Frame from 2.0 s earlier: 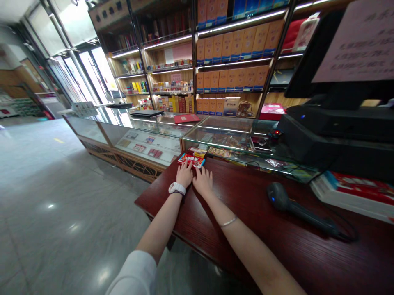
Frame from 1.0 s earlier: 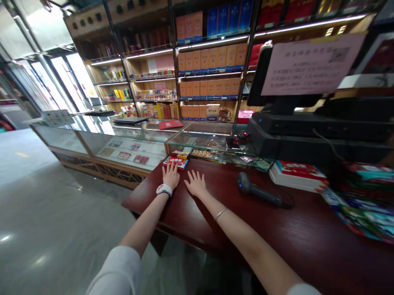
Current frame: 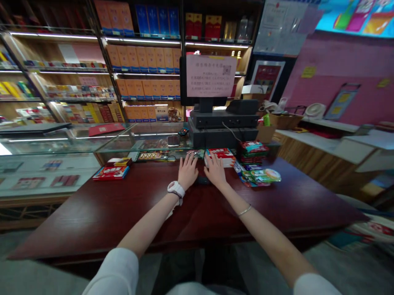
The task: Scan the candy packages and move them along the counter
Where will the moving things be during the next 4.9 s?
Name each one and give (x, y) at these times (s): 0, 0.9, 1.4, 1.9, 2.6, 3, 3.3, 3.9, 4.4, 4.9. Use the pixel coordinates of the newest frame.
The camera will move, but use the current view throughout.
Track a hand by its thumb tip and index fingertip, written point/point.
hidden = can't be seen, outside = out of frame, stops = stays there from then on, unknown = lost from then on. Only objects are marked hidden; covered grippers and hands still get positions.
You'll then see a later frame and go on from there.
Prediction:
red candy box with blue ends: (222, 153) (219, 153) (219, 153) (219, 150) (188, 157) (190, 158) (190, 158) (189, 157) (189, 158) (188, 161)
left hand: (196, 169)/(198, 158) (212, 161)/(211, 153) (213, 162)/(212, 154) (211, 159)/(211, 150) (177, 166)/(177, 163) (179, 168)/(180, 166) (178, 168)/(179, 164) (179, 171)/(181, 161) (177, 171)/(181, 161) (175, 169)/(181, 164)
right hand: (206, 167)/(206, 155) (227, 162)/(229, 152) (227, 163)/(228, 153) (227, 158)/(227, 151) (199, 164)/(198, 163) (202, 165)/(201, 159) (202, 166)/(200, 160) (198, 172)/(194, 162) stops

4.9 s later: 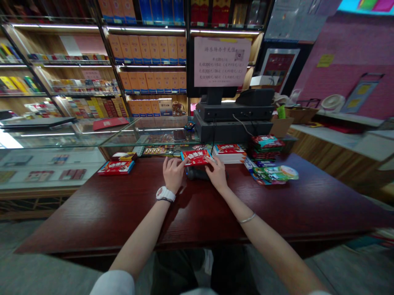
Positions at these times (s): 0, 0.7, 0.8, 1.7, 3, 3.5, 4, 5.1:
red candy box with blue ends: (196, 157) (207, 158) (207, 158) (199, 159) (197, 160) (197, 159) (196, 161) (183, 153)
left hand: (183, 165)/(188, 159) (192, 165)/(192, 157) (192, 165)/(191, 156) (191, 167)/(193, 156) (185, 165)/(190, 154) (184, 168)/(189, 152) (186, 172)/(189, 156) (182, 165)/(179, 156)
right hand: (208, 166)/(204, 158) (208, 164)/(201, 163) (211, 162)/(205, 163) (211, 166)/(206, 167) (205, 162)/(207, 160) (208, 168)/(205, 151) (207, 168)/(200, 159) (200, 179)/(197, 164)

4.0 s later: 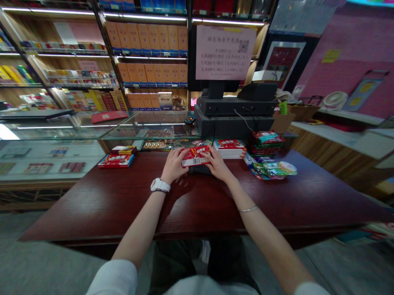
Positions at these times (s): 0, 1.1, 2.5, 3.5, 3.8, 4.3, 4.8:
red candy box with blue ends: (196, 156) (183, 148) (174, 147) (172, 146) (175, 147) (188, 149) (198, 157)
black handheld barcode scanner: (199, 170) (199, 170) (201, 152) (197, 163) (196, 167) (196, 171) (196, 171)
left hand: (186, 166)/(189, 150) (182, 159)/(179, 150) (176, 157)/(171, 153) (175, 156)/(169, 151) (177, 157)/(172, 151) (187, 161)/(184, 154) (197, 168)/(196, 160)
right hand: (207, 163)/(200, 153) (199, 173)/(197, 159) (206, 161)/(204, 152) (202, 172)/(196, 157) (202, 176)/(194, 161) (201, 165)/(201, 153) (201, 167)/(195, 155)

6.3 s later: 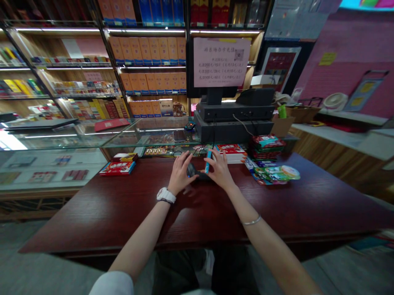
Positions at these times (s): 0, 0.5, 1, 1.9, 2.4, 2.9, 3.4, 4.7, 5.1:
red candy box with blue ends: (210, 161) (198, 167) (195, 163) (152, 170) (129, 167) (122, 166) (121, 168) (116, 167) (117, 167)
left hand: (197, 174)/(192, 154) (194, 173)/(190, 153) (189, 169)/(185, 153) (146, 182)/(141, 167) (114, 179)/(114, 170) (107, 174)/(109, 167) (107, 178)/(108, 170) (117, 181)/(118, 171) (118, 177)/(117, 171)
right hand: (205, 168)/(202, 160) (195, 179)/(200, 166) (200, 171)/(200, 156) (156, 178)/(155, 169) (131, 176)/(133, 165) (120, 174)/(126, 164) (123, 176)/(126, 167) (129, 182)/(125, 172) (130, 181)/(130, 167)

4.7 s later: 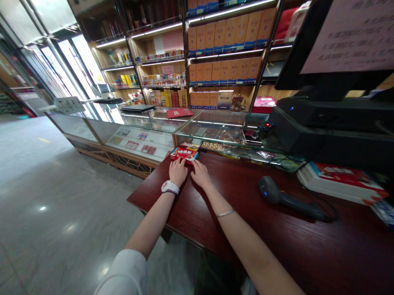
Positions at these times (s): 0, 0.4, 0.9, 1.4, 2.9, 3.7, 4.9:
red candy box with blue ends: (345, 176) (345, 176) (345, 176) (345, 176) (341, 172) (362, 177) (287, 167)
left hand: (184, 167)/(186, 159) (186, 164)/(185, 158) (194, 167)/(191, 157) (241, 178)/(238, 166) (333, 189)/(327, 173) (343, 188)/(345, 176) (259, 168)/(266, 164)
right hand: (193, 172)/(190, 161) (194, 171)/(195, 157) (205, 173)/(200, 157) (258, 178)/(253, 160) (360, 199)/(370, 180) (386, 190)/(387, 187) (301, 182)/(302, 173)

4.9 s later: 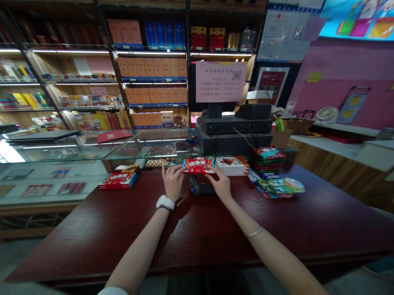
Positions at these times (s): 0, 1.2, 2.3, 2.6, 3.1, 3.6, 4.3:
red candy box with blue ends: (199, 166) (200, 165) (200, 166) (205, 169) (209, 169) (202, 176) (198, 178)
left hand: (183, 172)/(187, 167) (188, 175)/(189, 170) (189, 175)/(193, 171) (196, 179)/(201, 174) (196, 178)/(193, 167) (199, 183)/(196, 163) (196, 179)/(196, 163)
right hand: (207, 174)/(207, 167) (210, 174)/(210, 165) (208, 176)/(207, 169) (203, 179)/(196, 167) (208, 177)/(202, 166) (199, 184)/(198, 180) (195, 187)/(194, 184)

